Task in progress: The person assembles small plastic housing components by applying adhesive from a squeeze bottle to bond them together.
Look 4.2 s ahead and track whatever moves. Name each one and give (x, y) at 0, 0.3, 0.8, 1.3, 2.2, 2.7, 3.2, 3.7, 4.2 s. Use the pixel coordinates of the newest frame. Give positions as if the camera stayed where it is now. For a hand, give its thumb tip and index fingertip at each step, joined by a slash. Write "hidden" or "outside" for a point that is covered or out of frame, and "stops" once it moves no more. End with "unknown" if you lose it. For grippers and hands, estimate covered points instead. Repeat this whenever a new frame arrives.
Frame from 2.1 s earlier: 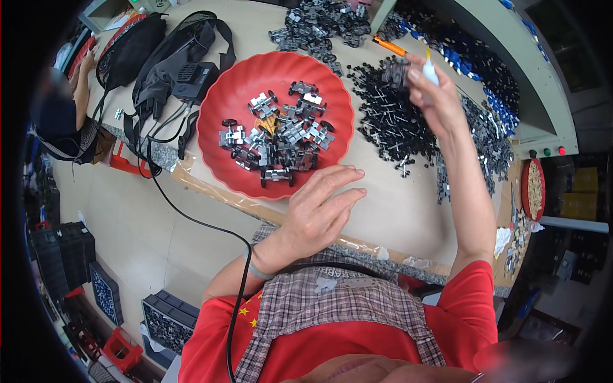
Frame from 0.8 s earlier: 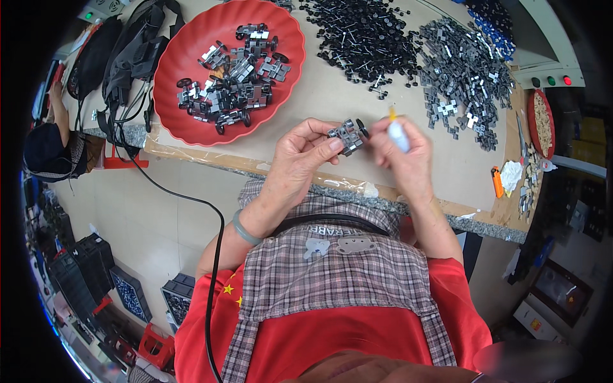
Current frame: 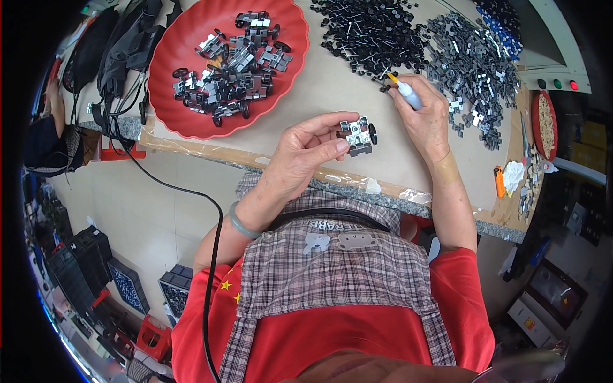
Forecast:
glue squeeze bottle with yellow nozzle: (408, 94) (402, 92) (401, 134) (379, 149) (389, 156) (394, 138) (392, 137) (391, 136) (392, 146)
gray wheeled plastic chassis: (358, 136) (357, 136) (359, 137) (355, 140) (355, 146) (352, 147) (354, 148) (351, 147) (355, 150)
small axle with black wheels: (381, 83) (385, 85) (369, 123) (359, 132) (354, 136) stops
left hand: (348, 144)/(355, 116) (349, 146)/(356, 117) (351, 146)/(355, 119) (352, 151)/(357, 121) (351, 142)/(353, 131) stops
right hand: (394, 91)/(399, 83) (391, 90)/(395, 82) (386, 131)/(381, 116) (374, 143)/(370, 129) (367, 145)/(372, 133) (363, 144)/(369, 134) (363, 147)/(364, 133) (362, 142)/(365, 134) (362, 147)/(367, 130)

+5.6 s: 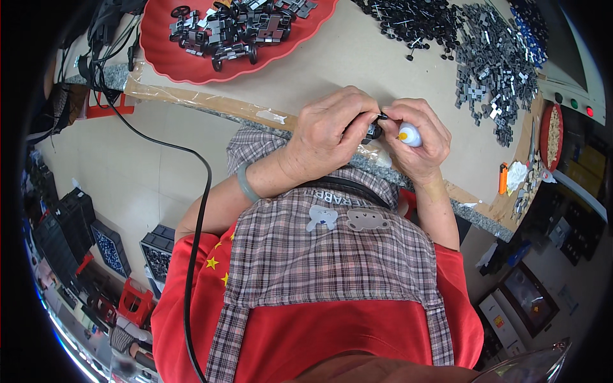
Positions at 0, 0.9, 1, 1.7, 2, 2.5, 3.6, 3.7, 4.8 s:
glue squeeze bottle with yellow nozzle: (409, 135) (409, 133) (407, 133) (413, 115) (424, 114) (422, 109) (437, 103) (434, 105) (430, 107)
gray wheeled plastic chassis: (372, 128) (370, 114) (369, 114) (366, 112) (375, 114) (371, 116) (363, 95) stops
small axle with black wheels: (379, 116) (380, 104) (379, 104) (371, 101) (373, 101) (376, 102) (370, 80) stops
left hand: (370, 114)/(373, 107) (370, 115)/(380, 95) (369, 115)/(380, 95) (367, 112)/(374, 96) (370, 107)/(377, 88) (361, 101)/(373, 95) (352, 71)/(366, 74) (352, 72)/(367, 76) (353, 74)/(369, 78)
right hand: (375, 121)/(387, 109) (388, 114)/(398, 104) (387, 115)/(397, 105) (380, 109)/(386, 96) (390, 108)/(401, 86) (385, 107)/(399, 76) (446, 111)/(458, 78) (440, 114)/(455, 79) (426, 116)/(447, 86)

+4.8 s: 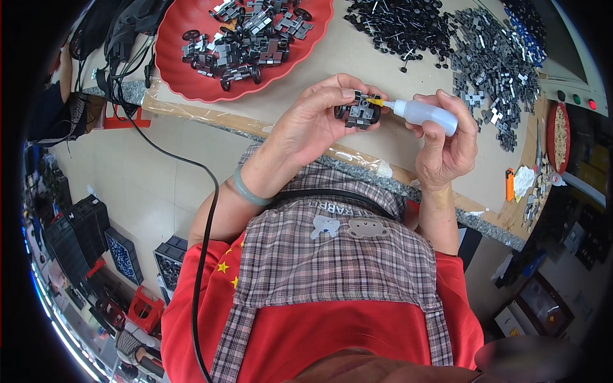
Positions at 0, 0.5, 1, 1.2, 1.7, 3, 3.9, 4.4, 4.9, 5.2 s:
glue squeeze bottle with yellow nozzle: (422, 115) (428, 117) (424, 117) (430, 118) (417, 119) (426, 121) (496, 118) (477, 112) (469, 115) (479, 124)
gray plastic cover plate: hidden hidden hidden hidden hidden hidden hidden (465, 99) (463, 104) (455, 110)
right hand: (418, 124)/(438, 93) (428, 127)/(445, 97) (420, 127)/(442, 97) (433, 129)/(447, 96) (420, 129)/(434, 95) (423, 129)/(442, 103) (479, 106)/(485, 102) (471, 112)/(470, 91) (466, 114)/(467, 92) (457, 118)/(465, 93)

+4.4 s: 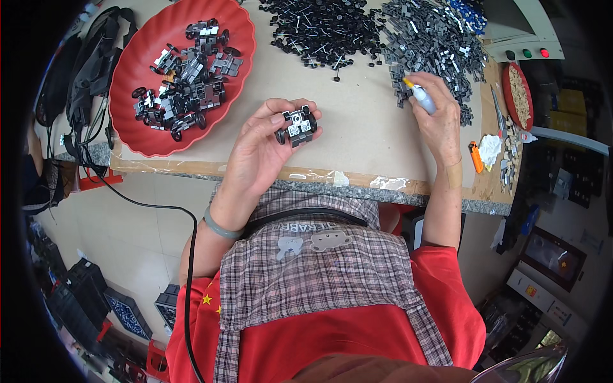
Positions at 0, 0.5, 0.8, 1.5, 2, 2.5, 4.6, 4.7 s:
glue squeeze bottle with yellow nozzle: (422, 98) (416, 102) (424, 109) (357, 144) (352, 148) (361, 126) outside outside
gray wheeled plastic chassis: (299, 126) (300, 126) (305, 129) (312, 130) (315, 127) (321, 136) hidden hidden
gray plastic cover plate: (407, 88) (407, 94) (397, 102) (325, 124) (325, 120) (328, 137) hidden hidden
right hand: (416, 99)/(411, 79) (412, 102)/(407, 81) (400, 110)/(404, 83) (328, 135)/(334, 121) (327, 134)/(326, 121) (332, 138)/(330, 121) outside outside

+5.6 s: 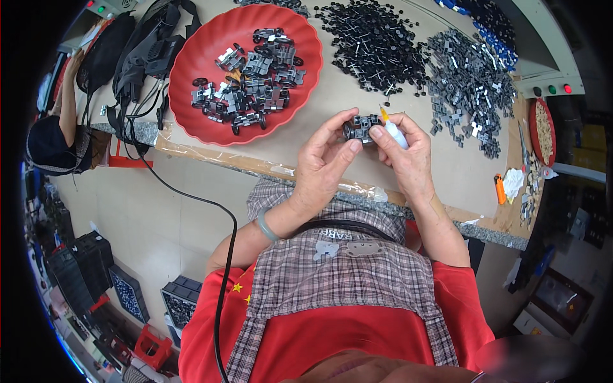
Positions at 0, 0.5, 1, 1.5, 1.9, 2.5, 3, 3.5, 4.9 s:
glue squeeze bottle with yellow nozzle: (395, 132) (407, 110) (427, 120) (391, 155) (402, 145) (418, 142) (414, 143) (412, 143) (409, 148)
gray wheeled plastic chassis: (362, 129) (358, 140) (363, 141) (362, 147) (364, 150) (361, 141) (362, 143) (362, 142) (361, 137)
small axle with black wheels: (388, 99) (388, 101) (403, 109) (372, 141) (369, 139) (365, 130) stops
left hand: (358, 142)/(353, 110) (353, 146)/(353, 118) (361, 152)/(358, 117) (364, 159)/(364, 127) (363, 160)/(366, 131) (359, 151)/(360, 120) (360, 152)/(361, 122) (360, 153)/(362, 122) (359, 152)/(357, 117)
right hand: (372, 129)/(375, 125) (390, 110)/(397, 99) (409, 118)/(411, 109) (383, 151)/(379, 138) (378, 150)/(374, 132) (405, 147)/(425, 118) (411, 151)/(427, 119) (405, 151)/(424, 121) (406, 157)/(423, 127)

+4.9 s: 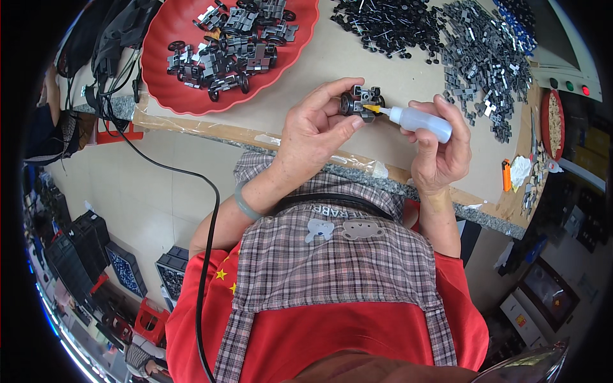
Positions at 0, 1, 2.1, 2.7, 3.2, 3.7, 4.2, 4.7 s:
glue squeeze bottle with yellow nozzle: (419, 121) (428, 120) (483, 106) (454, 110) (446, 124) (431, 138) (425, 134) (420, 129)
gray wheeled plastic chassis: (362, 102) (361, 101) (355, 100) (358, 102) (359, 101) (358, 100) (368, 112) (372, 117)
small axle with black wheels: (366, 90) (364, 88) (357, 87) (360, 88) (361, 88) (362, 88) (376, 101) (378, 105)
gray plastic cover plate: hidden hidden hidden (444, 104) (437, 115) (418, 121) (393, 116) (389, 115)
left hand: (359, 119)/(359, 80) (358, 117)/(356, 78) (357, 118)/(354, 79) (357, 116)/(353, 78) (357, 116)/(354, 77) (356, 116)/(356, 79) (365, 127)/(369, 93) (373, 137)/(380, 96)
right hand: (414, 130)/(436, 97) (422, 129)/(443, 97) (473, 106)/(489, 101) (448, 108)/(453, 100) (436, 119)/(440, 105) (418, 136)/(419, 114) (395, 130)/(402, 108) (389, 127)/(396, 108)

